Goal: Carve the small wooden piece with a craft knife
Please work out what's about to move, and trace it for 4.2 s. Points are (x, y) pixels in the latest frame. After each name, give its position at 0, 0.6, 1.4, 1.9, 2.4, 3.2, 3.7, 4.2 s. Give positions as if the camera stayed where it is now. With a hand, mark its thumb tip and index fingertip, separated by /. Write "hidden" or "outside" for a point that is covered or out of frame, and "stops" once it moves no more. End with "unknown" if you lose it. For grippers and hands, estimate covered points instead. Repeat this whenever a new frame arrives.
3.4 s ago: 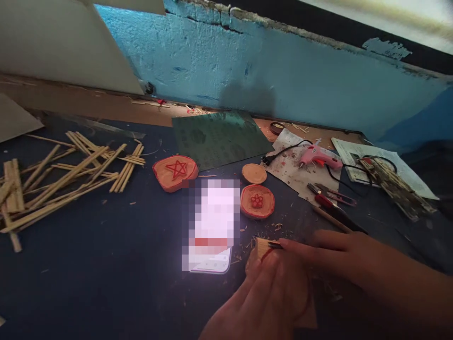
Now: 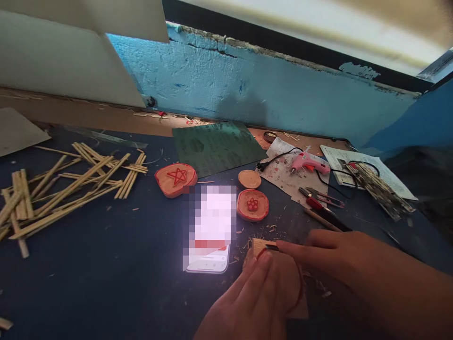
craft knife with wooden handle: (276, 248) (253, 246) (270, 249) (276, 247) (272, 252) (256, 251) (271, 219) (284, 227)
left hand: (277, 307)/(286, 279) (274, 300)/(282, 272) (274, 303)/(283, 276) (274, 308)/(284, 282) (275, 308)/(282, 279) (279, 319)/(286, 287) (276, 304)/(285, 282) (262, 284)/(274, 231)
right hand: (324, 273)/(275, 263) (273, 282)/(248, 256) (309, 276)/(267, 265) (310, 266)/(275, 268) (309, 285)/(266, 273) (282, 294)/(253, 251) (281, 227)/(262, 221) (280, 262)/(277, 241)

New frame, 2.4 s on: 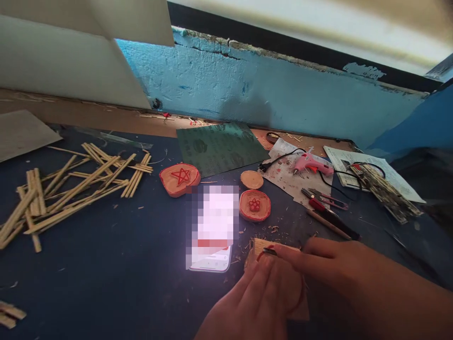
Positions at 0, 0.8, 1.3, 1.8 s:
craft knife with wooden handle: (273, 253) (258, 251) (273, 220) (286, 228)
left hand: (276, 308)/(284, 280) (280, 319)/(288, 288) (277, 304)/(286, 283) (264, 284)/(275, 232)
right hand: (311, 286)/(268, 273) (283, 295)/(255, 251) (283, 228)/(264, 222) (282, 262)/(279, 242)

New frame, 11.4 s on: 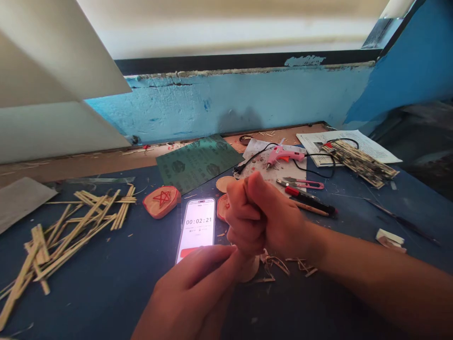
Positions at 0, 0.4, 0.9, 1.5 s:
left hand: (233, 284)/(254, 263) (230, 277)/(251, 253) (231, 273)/(249, 250) (229, 271)/(253, 245)
right hand: (247, 177)/(261, 219) (231, 180)/(247, 220) (249, 175)/(259, 219) (266, 210)/(276, 233)

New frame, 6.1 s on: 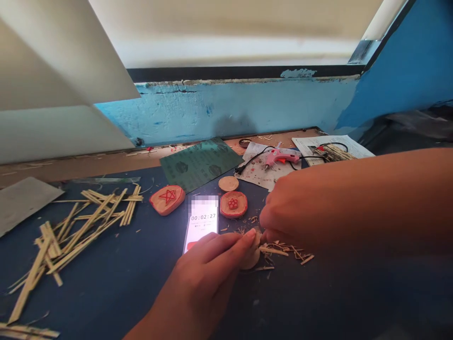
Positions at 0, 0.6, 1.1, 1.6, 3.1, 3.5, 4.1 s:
craft knife with wooden handle: hidden (267, 238) hidden hidden hidden (278, 238) hidden
flat wooden piece with red circle outline: (252, 248) (254, 245) (255, 248) (253, 247) (254, 245) (253, 243) (244, 238)
left hand: (236, 256)/(260, 237) (237, 256)/(261, 235) (237, 258)/(260, 239) (236, 254)/(256, 235) (237, 255)/(258, 237) (236, 255)/(254, 234) (233, 244)/(243, 218)

